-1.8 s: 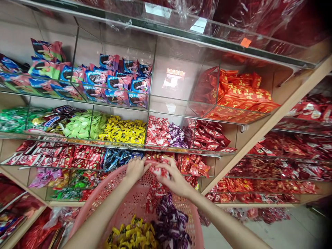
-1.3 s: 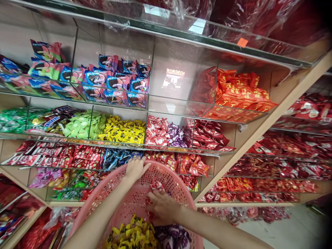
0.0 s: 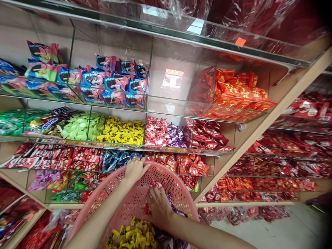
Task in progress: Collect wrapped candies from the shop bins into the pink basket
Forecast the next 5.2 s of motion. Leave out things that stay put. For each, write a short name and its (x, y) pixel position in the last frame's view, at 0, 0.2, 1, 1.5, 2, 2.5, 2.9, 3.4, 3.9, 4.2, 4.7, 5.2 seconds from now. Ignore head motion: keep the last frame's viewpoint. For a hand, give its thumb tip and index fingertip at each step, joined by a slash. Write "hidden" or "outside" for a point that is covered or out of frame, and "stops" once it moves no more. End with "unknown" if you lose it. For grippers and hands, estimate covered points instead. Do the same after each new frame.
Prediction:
handful of red-and-white wrapped candies: hidden hidden hidden hidden (154, 130) (154, 130) (154, 129) (155, 126) (159, 122) (168, 136) (162, 190) (159, 191)
right hand: (141, 216)/(148, 196) (141, 215)/(148, 190) (154, 136)/(160, 120) (145, 139)/(149, 123) (146, 138)/(151, 123) (148, 138)/(152, 123) (148, 137)/(152, 124) (148, 132)/(155, 120) (153, 125)/(160, 119) (160, 142)/(167, 128) (159, 202)/(161, 183) (157, 202)/(161, 184)

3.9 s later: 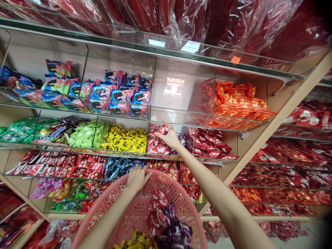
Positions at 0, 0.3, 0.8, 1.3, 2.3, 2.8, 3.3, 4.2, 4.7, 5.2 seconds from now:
handful of red-and-white wrapped candies: (162, 130) (171, 144) (165, 200) (162, 201) (163, 197) hidden hidden hidden hidden hidden
right hand: (156, 134)/(163, 128) (163, 150)/(170, 137) (162, 213)/(164, 193) (160, 214)/(164, 194) (165, 189)/(160, 178) (162, 195)/(159, 181) (162, 184)/(159, 175) (168, 133)/(165, 128) (158, 139)/(158, 130) (150, 140)/(152, 125)

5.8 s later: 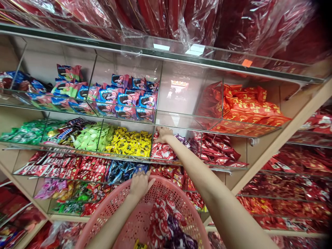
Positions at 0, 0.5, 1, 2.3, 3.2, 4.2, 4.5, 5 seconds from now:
pink perforated plastic basket: (143, 227) (143, 225) (143, 225) (142, 233) (142, 236) stops
handful of red-and-white wrapped candies: (159, 136) (158, 136) (158, 136) (165, 137) (171, 205) (170, 204) hidden hidden
right hand: (153, 143)/(157, 131) (154, 143)/(156, 133) (154, 142)/(157, 133) (161, 142)/(164, 131) (170, 214)/(170, 195) (173, 213)/(167, 195) (174, 207)/(174, 195) (167, 216)/(171, 201)

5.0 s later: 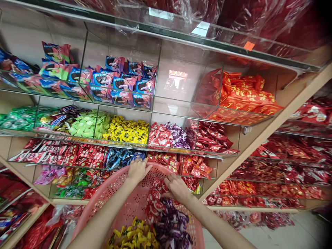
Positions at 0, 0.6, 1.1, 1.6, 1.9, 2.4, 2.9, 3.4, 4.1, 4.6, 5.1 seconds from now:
right hand: (162, 196)/(166, 184) (162, 177)/(163, 178) (156, 172)/(156, 173) (169, 181)/(168, 173) (167, 186)/(170, 181) (162, 137)/(163, 129) (151, 134)/(156, 126) (153, 135)/(157, 127) (154, 135)/(157, 126) stops

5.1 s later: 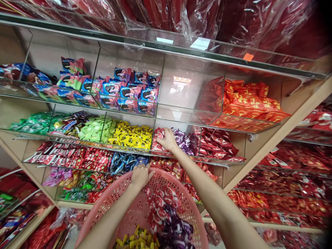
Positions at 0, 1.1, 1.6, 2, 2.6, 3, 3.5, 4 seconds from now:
handful of red-and-white wrapped candies: (160, 134) (169, 175) (163, 189) (163, 191) hidden hidden hidden hidden
right hand: (158, 138)/(161, 130) (167, 181)/(167, 167) (163, 197)/(161, 185) (163, 196)/(161, 186) (162, 193)/(161, 185) (162, 196)/(163, 184) (147, 188)/(146, 183) (145, 197)/(148, 190)

